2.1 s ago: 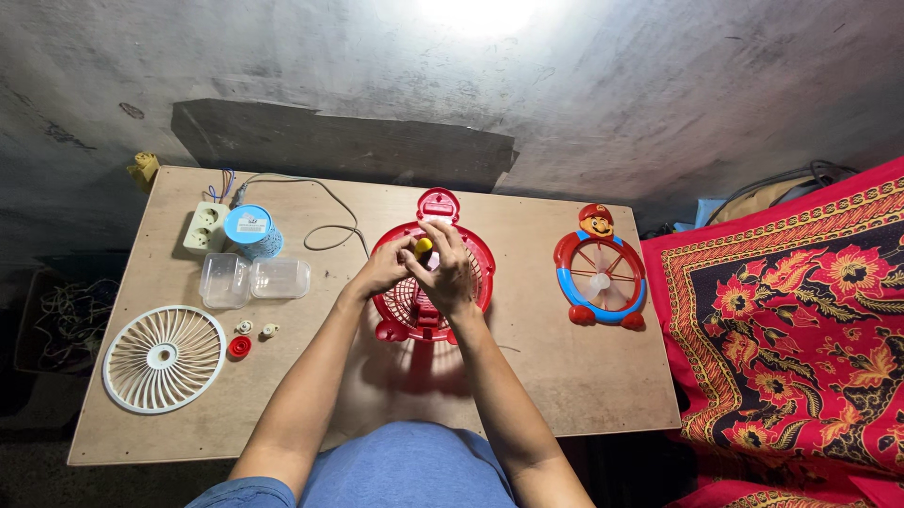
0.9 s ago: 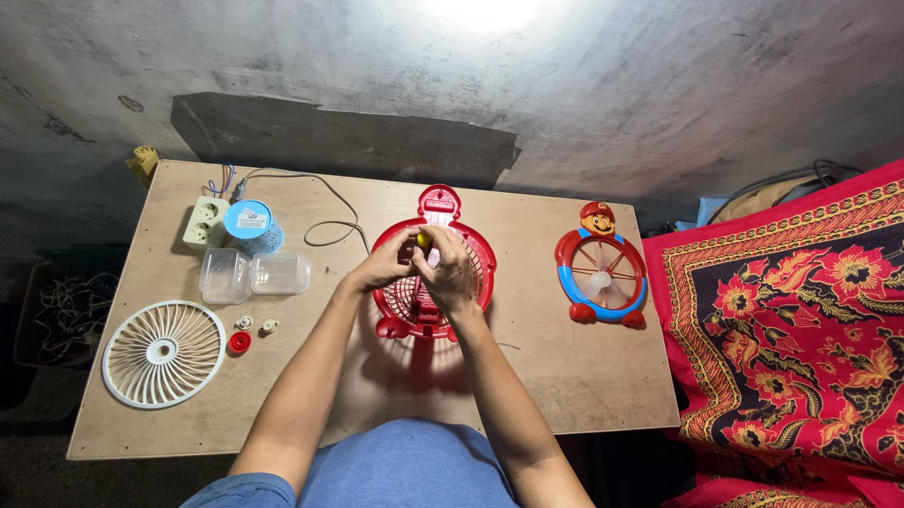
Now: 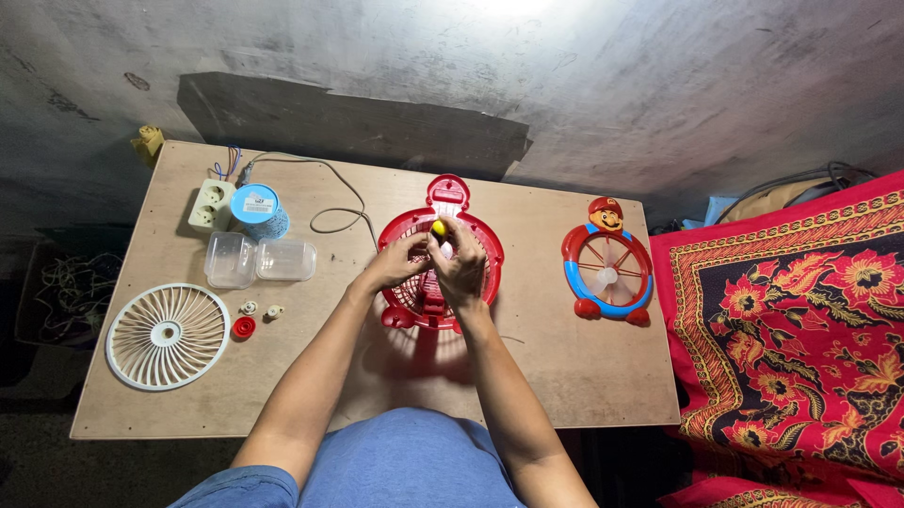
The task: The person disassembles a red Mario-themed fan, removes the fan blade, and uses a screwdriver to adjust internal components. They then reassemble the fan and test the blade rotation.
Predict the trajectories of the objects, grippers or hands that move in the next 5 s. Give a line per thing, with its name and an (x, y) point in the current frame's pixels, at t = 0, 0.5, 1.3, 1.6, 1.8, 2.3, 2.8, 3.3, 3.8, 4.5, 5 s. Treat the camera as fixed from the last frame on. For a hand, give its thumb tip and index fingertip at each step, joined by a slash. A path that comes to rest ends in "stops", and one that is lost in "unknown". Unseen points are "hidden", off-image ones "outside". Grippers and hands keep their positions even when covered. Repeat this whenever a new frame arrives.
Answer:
yellow-handled screwdriver: (438, 230) (456, 236) (450, 246) (453, 258) (452, 266) (450, 284) (452, 284) (459, 277) (455, 281) (454, 276) (459, 273)
left hand: (433, 261)/(436, 239) (441, 280)/(453, 271) (438, 288)/(445, 282) (442, 293)/(448, 286) (445, 295)/(450, 287) (450, 301)/(462, 286) (452, 297)/(458, 287) (451, 299)/(455, 293) (452, 298)/(460, 293) (450, 295)/(465, 274) (461, 294)/(458, 278)
right hand: (432, 232)/(440, 216) (448, 241)/(461, 221) (443, 251)/(453, 230) (437, 255)/(461, 251) (446, 262)/(467, 269) (458, 272)/(463, 264) (457, 278)/(473, 282) (451, 290)/(467, 267) (460, 274)/(458, 271) (454, 281)/(459, 272) (450, 267)/(474, 283)

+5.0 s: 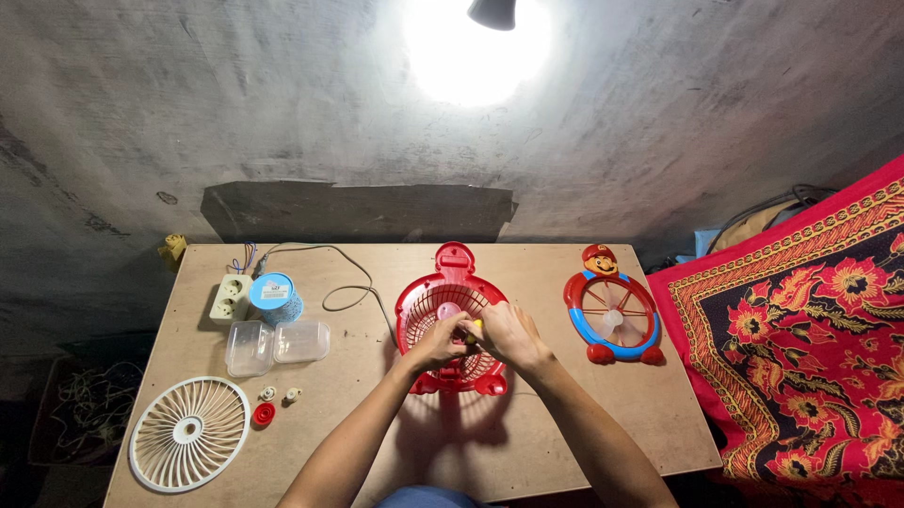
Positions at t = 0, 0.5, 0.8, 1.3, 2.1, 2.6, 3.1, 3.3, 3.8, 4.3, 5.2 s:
left hand: (478, 349)/(473, 334) (463, 351)/(477, 344) (469, 346)/(469, 328) (464, 344)/(478, 333) (464, 345)/(478, 320) (468, 344)/(468, 322) (463, 345)/(472, 334) (468, 341)/(471, 324) (467, 344)/(480, 333) (470, 349)/(481, 312) (471, 344)/(485, 319)
right hand: (465, 323)/(490, 335) (472, 343)/(461, 321) (460, 326)/(485, 321) (483, 338)/(469, 324) (478, 330)/(466, 313) (464, 321)/(481, 313) (463, 335)/(465, 307) (463, 326)/(482, 311) (472, 337)/(469, 311) stops

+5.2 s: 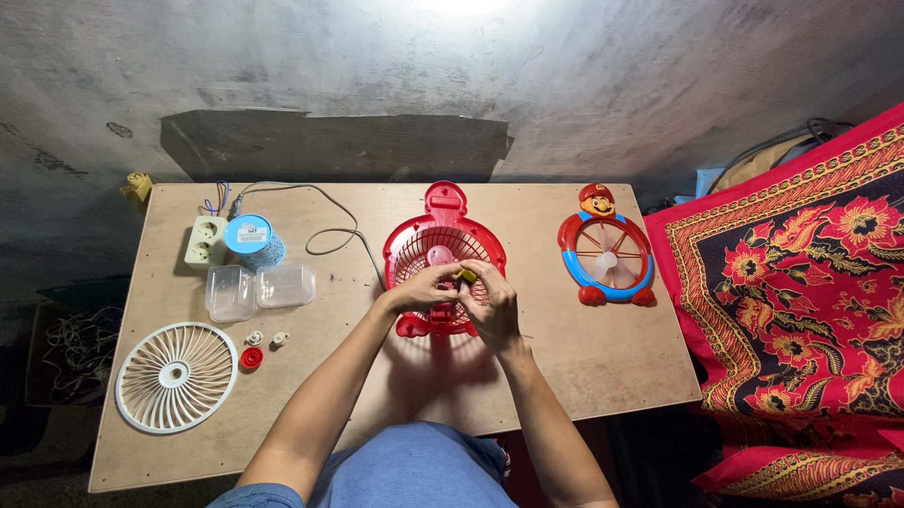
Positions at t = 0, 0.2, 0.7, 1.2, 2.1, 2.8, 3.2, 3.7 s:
left hand: (461, 295)/(476, 270) (461, 295)/(465, 280) (455, 295)/(472, 265) (462, 290)/(458, 267) (464, 293)/(462, 266) (457, 293)/(459, 268) (455, 294)/(464, 285) (455, 295)/(471, 259)

